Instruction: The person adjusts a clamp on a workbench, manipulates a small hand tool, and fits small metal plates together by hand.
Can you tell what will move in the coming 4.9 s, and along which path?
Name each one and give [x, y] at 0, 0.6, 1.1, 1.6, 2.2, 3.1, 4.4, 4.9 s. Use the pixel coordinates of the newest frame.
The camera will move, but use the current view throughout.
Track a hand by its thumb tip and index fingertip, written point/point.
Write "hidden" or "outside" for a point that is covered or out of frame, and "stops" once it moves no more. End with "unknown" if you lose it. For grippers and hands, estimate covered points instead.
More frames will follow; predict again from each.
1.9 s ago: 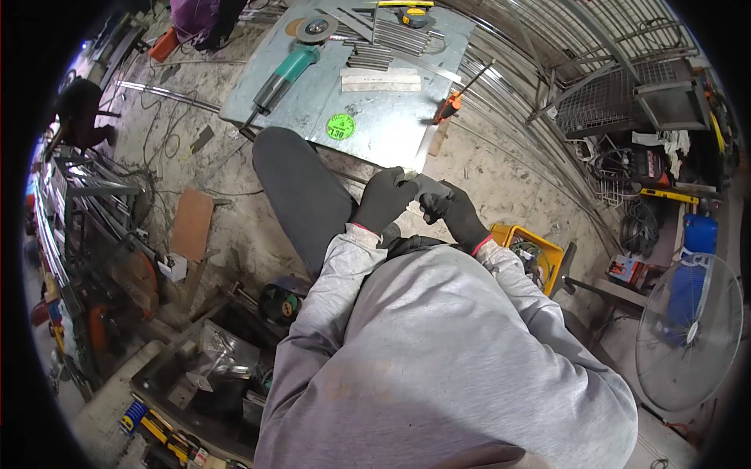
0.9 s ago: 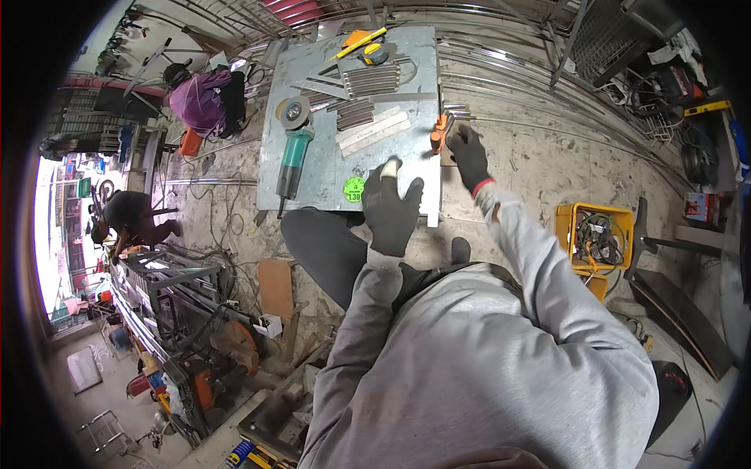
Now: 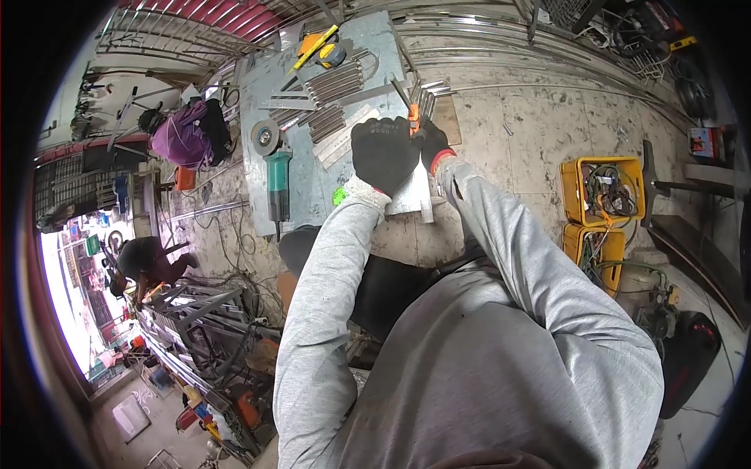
left hand: [420, 139]/[403, 133] [415, 134]/[391, 146] [417, 212]/[404, 216] [413, 126]/[396, 129] [417, 222]/[416, 219] [368, 163]/[364, 167] [417, 213]/[424, 222] [413, 227]/[420, 236]
right hand: [421, 121]/[411, 122] [419, 125]/[409, 127] [422, 122]/[406, 125] [423, 122]/[409, 124] [420, 123]/[409, 126] [417, 125]/[410, 127] [413, 141]/[417, 139] [414, 150]/[416, 139]

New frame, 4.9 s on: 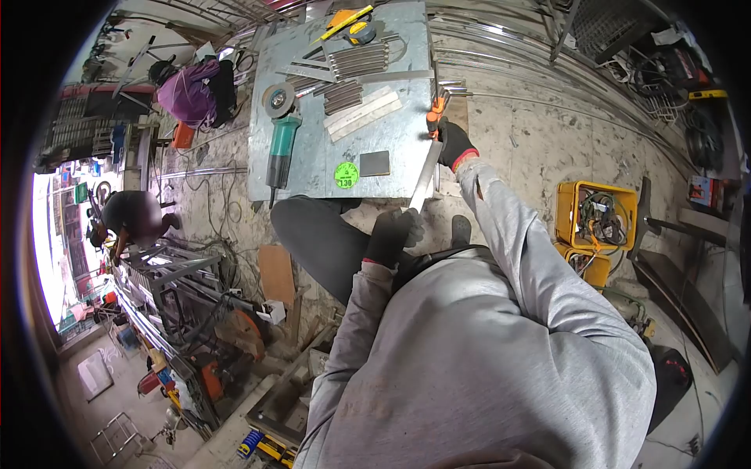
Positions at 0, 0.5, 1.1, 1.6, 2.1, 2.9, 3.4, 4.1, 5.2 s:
left hand: [413, 213]/[418, 223] [417, 205]/[422, 215] [416, 218]/[421, 225] [414, 211]/[420, 218] [412, 205]/[420, 213] [418, 216]/[423, 224] [414, 206]/[419, 216] [426, 204]/[431, 215] [401, 158]/[386, 172]
right hand: [424, 140]/[428, 129] [428, 126]/[425, 122] [423, 133]/[429, 126] [422, 136]/[424, 123] [429, 136]/[429, 125] [422, 138]/[427, 125] [420, 138]/[423, 123] [418, 131]/[424, 128] [431, 120]/[425, 128]

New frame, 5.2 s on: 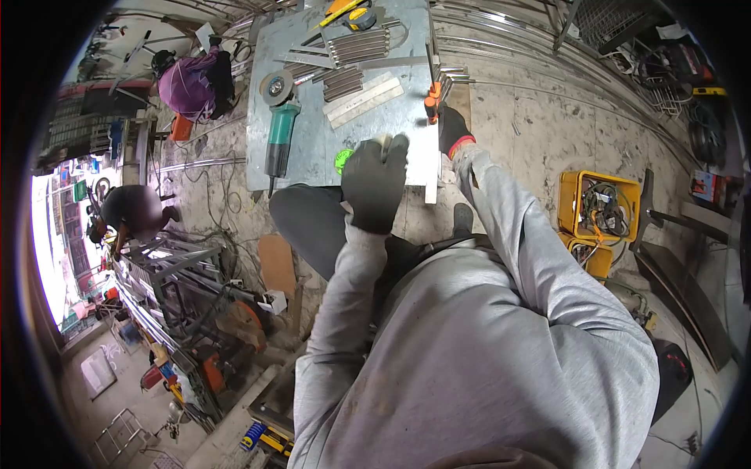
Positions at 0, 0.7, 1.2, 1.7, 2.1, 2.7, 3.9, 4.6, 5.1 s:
orange bar clamp: [433, 101] [437, 92] [436, 92] [434, 94] [436, 91] [439, 90] [439, 96] [438, 92] [440, 87]
left hand: [404, 144]/[388, 158] [443, 106]/[421, 104] [442, 109]/[415, 111] [442, 107]/[421, 103] [437, 109]/[421, 106] [440, 111]/[428, 108] [442, 116]/[436, 101] [442, 102]/[442, 89] [437, 84]/[439, 86]
right hand: [433, 106]/[427, 114] [438, 105]/[423, 103] [439, 103]/[425, 106] [441, 103]/[425, 102] [440, 102]/[427, 104] [440, 102]/[425, 104] [448, 93]/[434, 98] [446, 100]/[433, 93] [448, 101]/[439, 99]

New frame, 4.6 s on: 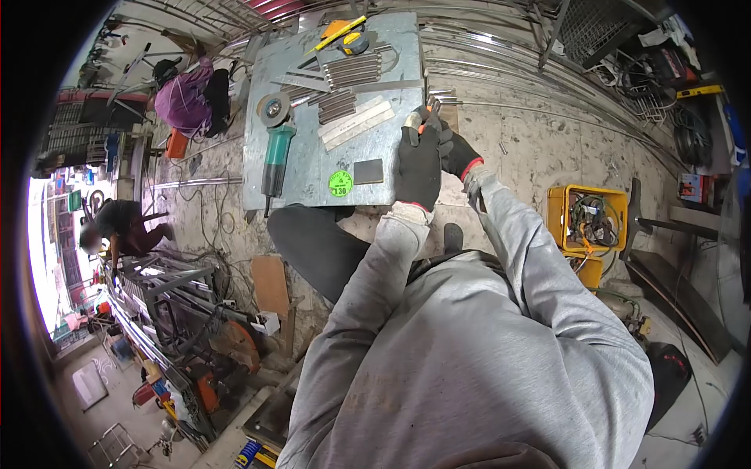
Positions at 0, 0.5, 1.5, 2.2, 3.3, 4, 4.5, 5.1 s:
left hand: [431, 124]/[432, 112] [426, 107]/[429, 109] [409, 152]/[398, 134] [424, 136]/[412, 120] [426, 140]/[413, 121] [425, 139]/[412, 123] [425, 146]/[410, 122] [366, 183]/[339, 165]
right hand: [435, 122]/[423, 116] [437, 123]/[428, 121] [434, 125]/[433, 114] [414, 143]/[410, 126] [412, 143]/[406, 127] [408, 139]/[408, 127] [410, 144]/[416, 118] [452, 197]/[449, 190]

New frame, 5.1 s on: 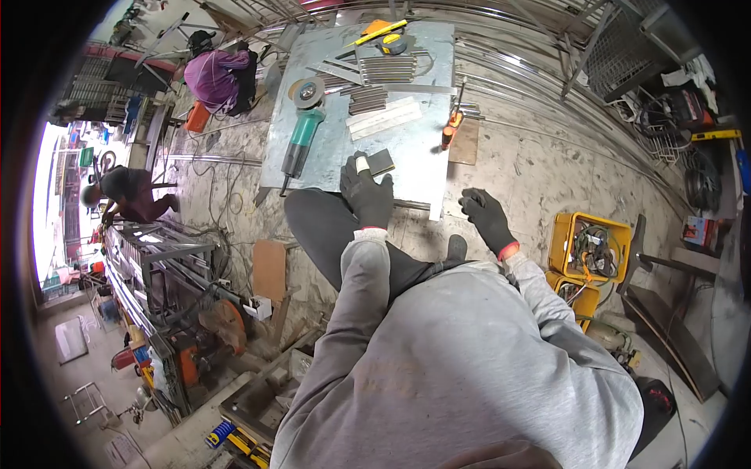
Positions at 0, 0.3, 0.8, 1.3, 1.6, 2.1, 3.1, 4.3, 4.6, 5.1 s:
small dark square metal plate: [379, 163] [377, 163] [425, 190] [426, 190] [426, 193] [430, 192] [433, 186] [431, 196] [437, 194] [438, 204]
left hand: [387, 175]/[363, 155] [379, 172]/[369, 167] [407, 193]/[411, 192] [406, 194]/[411, 191] [412, 204]/[412, 199] [422, 213]/[417, 191] [405, 193]/[409, 187] [415, 203]/[424, 203] [418, 206]/[425, 209] [422, 208]/[415, 215]
right hand: [467, 201]/[464, 195] [461, 207]/[456, 198] [447, 207]/[438, 200] [440, 207]/[436, 199] [441, 205]/[438, 203] [450, 193]/[441, 189] [453, 191]/[448, 184] [450, 191]/[439, 186] [453, 188]/[445, 183] [440, 196]/[438, 189]

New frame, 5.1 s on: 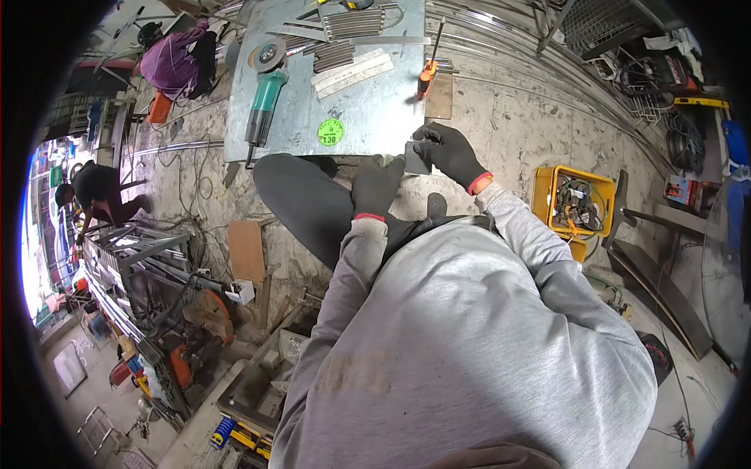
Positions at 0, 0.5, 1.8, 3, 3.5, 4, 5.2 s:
left hand: [401, 162]/[393, 170] [410, 169]/[404, 181] [410, 164]/[396, 167] [412, 159]/[397, 160] [410, 167]/[399, 168] [411, 163]/[400, 166] [414, 162]/[402, 162]
right hand: [419, 148]/[416, 141] [423, 158]/[423, 161] [421, 164]/[419, 163] [421, 157]/[417, 153] [421, 166]/[417, 160] [423, 161]/[419, 159] [423, 159]/[419, 153]

